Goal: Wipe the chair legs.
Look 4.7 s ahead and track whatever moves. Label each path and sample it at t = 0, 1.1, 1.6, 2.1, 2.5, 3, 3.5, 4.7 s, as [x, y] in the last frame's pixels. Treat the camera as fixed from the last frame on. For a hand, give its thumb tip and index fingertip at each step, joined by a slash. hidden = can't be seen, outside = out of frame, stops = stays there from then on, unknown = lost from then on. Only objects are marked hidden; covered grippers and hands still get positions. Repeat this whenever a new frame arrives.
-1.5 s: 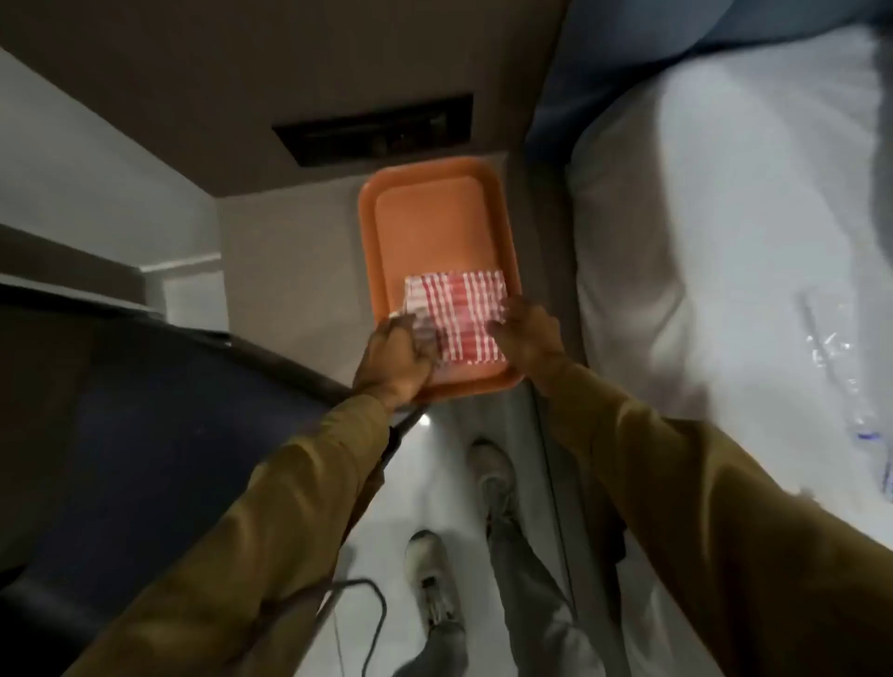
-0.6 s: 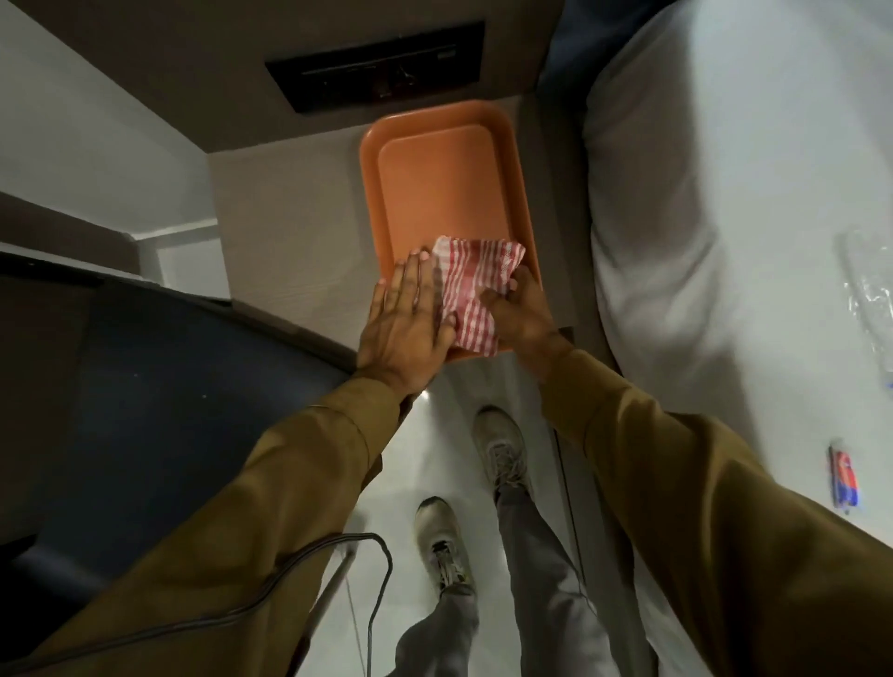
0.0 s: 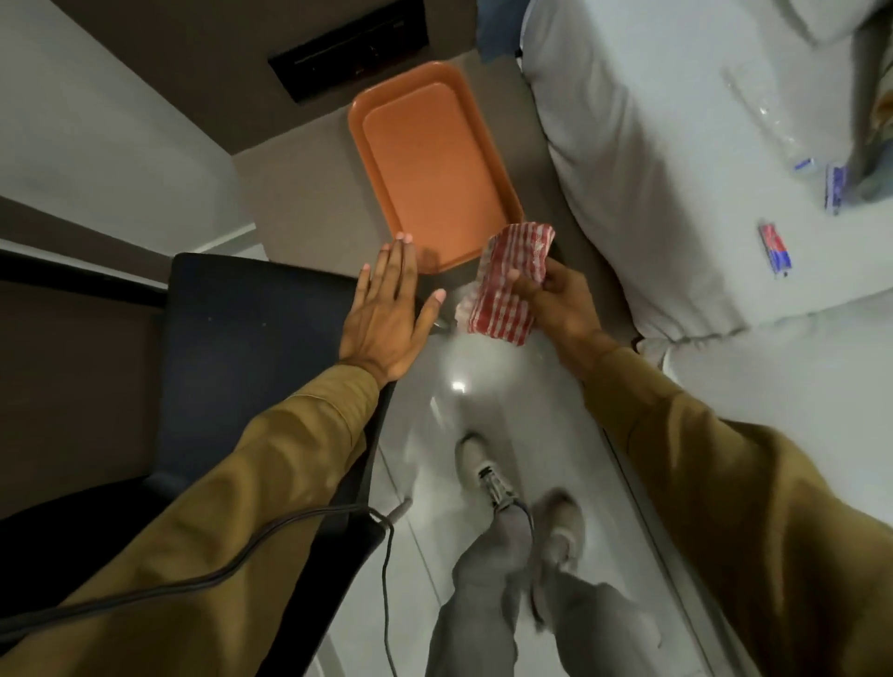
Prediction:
red and white checkered rag: [507, 282] [401, 522] [400, 517] [405, 514] [396, 513] [395, 517] [394, 505] [395, 520]
left hand: [435, 291]/[403, 238] [395, 449]/[373, 400] stops
right hand: [516, 274]/[521, 267] [382, 564]/[390, 530] [375, 569]/[382, 544] [394, 541]/[400, 511] [393, 547]/[395, 517] [388, 543]/[394, 516] [393, 523]/[392, 513] [391, 538]/[388, 520]

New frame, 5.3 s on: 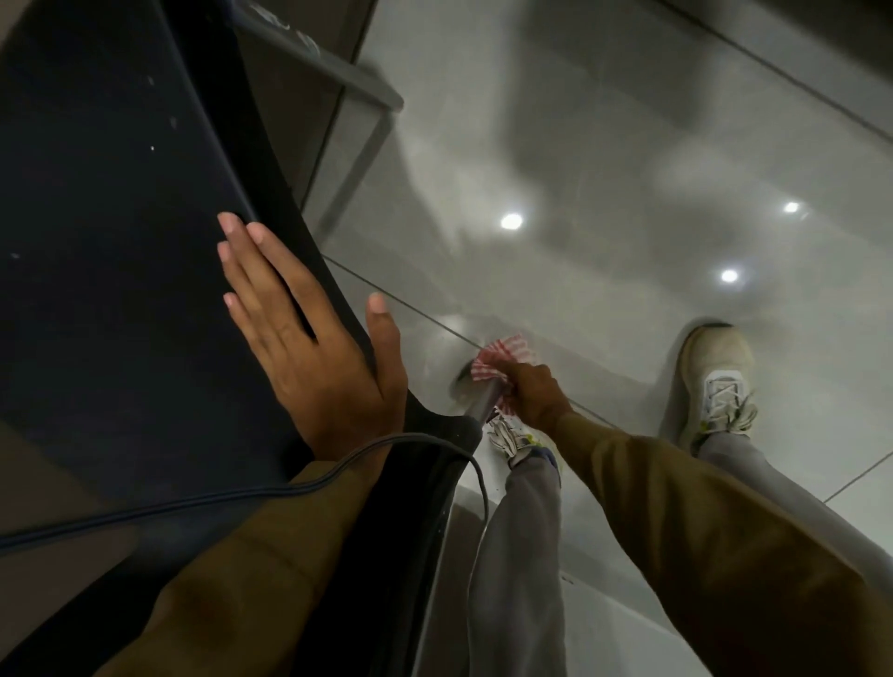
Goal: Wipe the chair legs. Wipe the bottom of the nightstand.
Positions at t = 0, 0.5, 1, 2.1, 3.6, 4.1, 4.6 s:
red and white checkered rag: [502, 363] [482, 393] [480, 395] outside [323, 14] outside [335, 38]
left hand: [359, 291]/[247, 243] [361, 289]/[251, 241] [370, 296]/[263, 240] outside outside outside outside
right hand: [489, 359]/[487, 365] [497, 419]/[475, 390] [511, 434]/[475, 398] [241, 1]/outside [312, 44]/[309, 24] outside [346, 76]/[347, 53]

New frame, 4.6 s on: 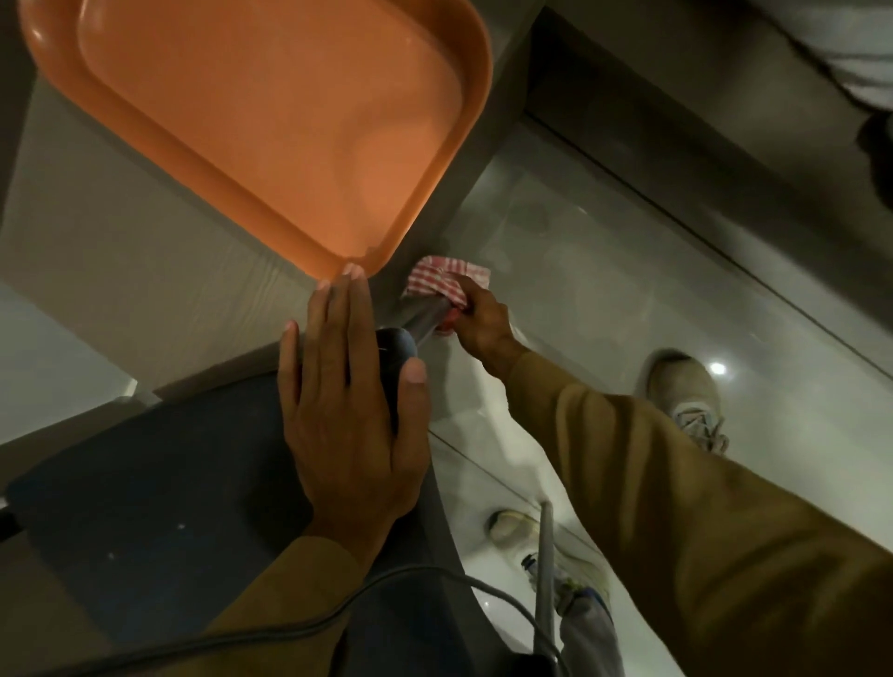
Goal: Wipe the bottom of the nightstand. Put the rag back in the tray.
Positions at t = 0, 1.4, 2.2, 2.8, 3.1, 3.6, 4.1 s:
red and white checkered rag: [445, 281] [432, 283] [429, 280] [428, 292] [435, 286] [428, 295] [350, 228]
left hand: [400, 350]/[343, 280] [407, 350]/[324, 279] [406, 344]/[335, 275] [407, 346]/[338, 278] [404, 348]/[335, 276] [296, 266]/[292, 230] [244, 207]/[356, 200]
right hand: [453, 317]/[451, 287] [445, 308]/[438, 291] [442, 314]/[438, 268] [428, 337]/[420, 309] [443, 301]/[429, 294] [480, 260]/[420, 262] [305, 112]/[272, 91]

